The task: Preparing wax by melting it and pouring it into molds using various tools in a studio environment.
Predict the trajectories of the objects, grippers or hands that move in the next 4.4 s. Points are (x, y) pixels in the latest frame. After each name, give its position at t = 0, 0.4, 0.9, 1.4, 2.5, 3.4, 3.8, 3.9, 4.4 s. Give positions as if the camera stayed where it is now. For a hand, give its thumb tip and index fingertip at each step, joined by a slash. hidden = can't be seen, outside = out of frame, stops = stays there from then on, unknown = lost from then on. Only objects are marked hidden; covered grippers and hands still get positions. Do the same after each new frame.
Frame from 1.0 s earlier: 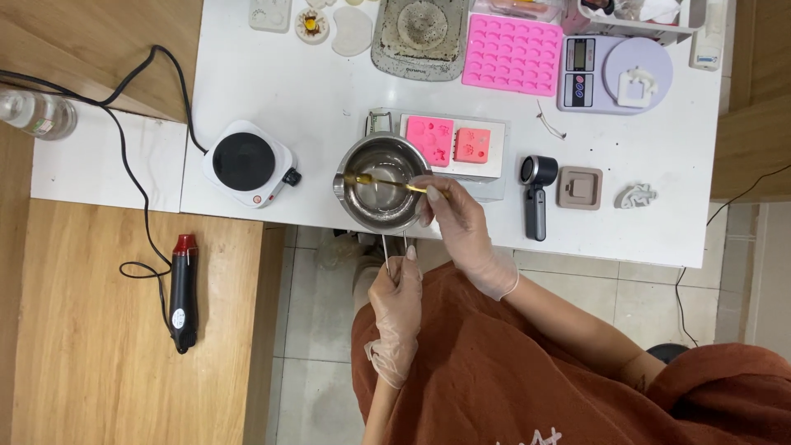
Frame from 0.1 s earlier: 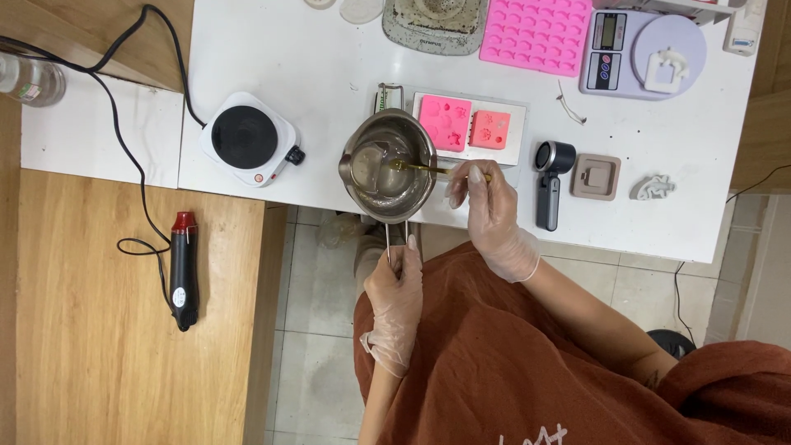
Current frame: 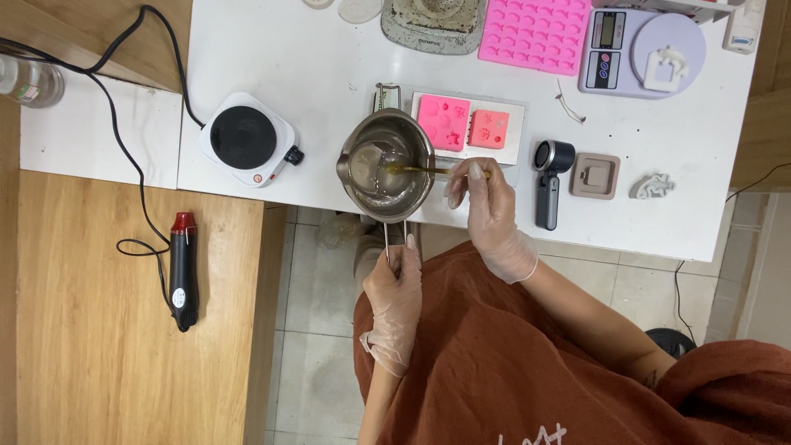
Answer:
stainless steel melting pot: (388, 166) (388, 166) (374, 161) (373, 162) (387, 154) (371, 154) (378, 153) (378, 152) (386, 151)
long gold spoon: (434, 171) (441, 169) (469, 144) (477, 139) (434, 162) (474, 134) (468, 144) (467, 149) (438, 162)
left hand: (411, 243)/(414, 261) (411, 242)/(415, 262) (400, 234)/(405, 258) (398, 234)/(405, 255) (408, 231)/(408, 246) (397, 225)/(402, 244) (401, 226)/(405, 245) stops
right hand: (474, 170)/(458, 176) (489, 155)/(468, 168) (521, 134)/(496, 147) (520, 136)/(501, 145) (474, 150)/(457, 163) (523, 122)/(501, 136) (502, 152)/(491, 158) (497, 161)/(489, 166) (472, 158)/(457, 167)

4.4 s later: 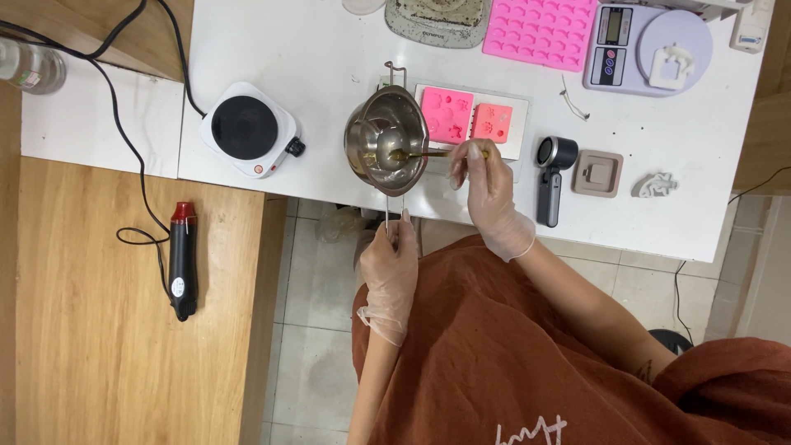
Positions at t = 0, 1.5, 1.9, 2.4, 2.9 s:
stainless steel melting pot: (387, 141) (373, 147) (372, 148) (374, 147) (387, 141)
long gold spoon: (440, 153) (468, 134) (463, 138) (463, 136) (439, 154)
right hand: (475, 150)/(459, 159) (501, 142)/(490, 147) (483, 148)/(479, 151) (484, 147)/(480, 148) (475, 153)/(460, 159)

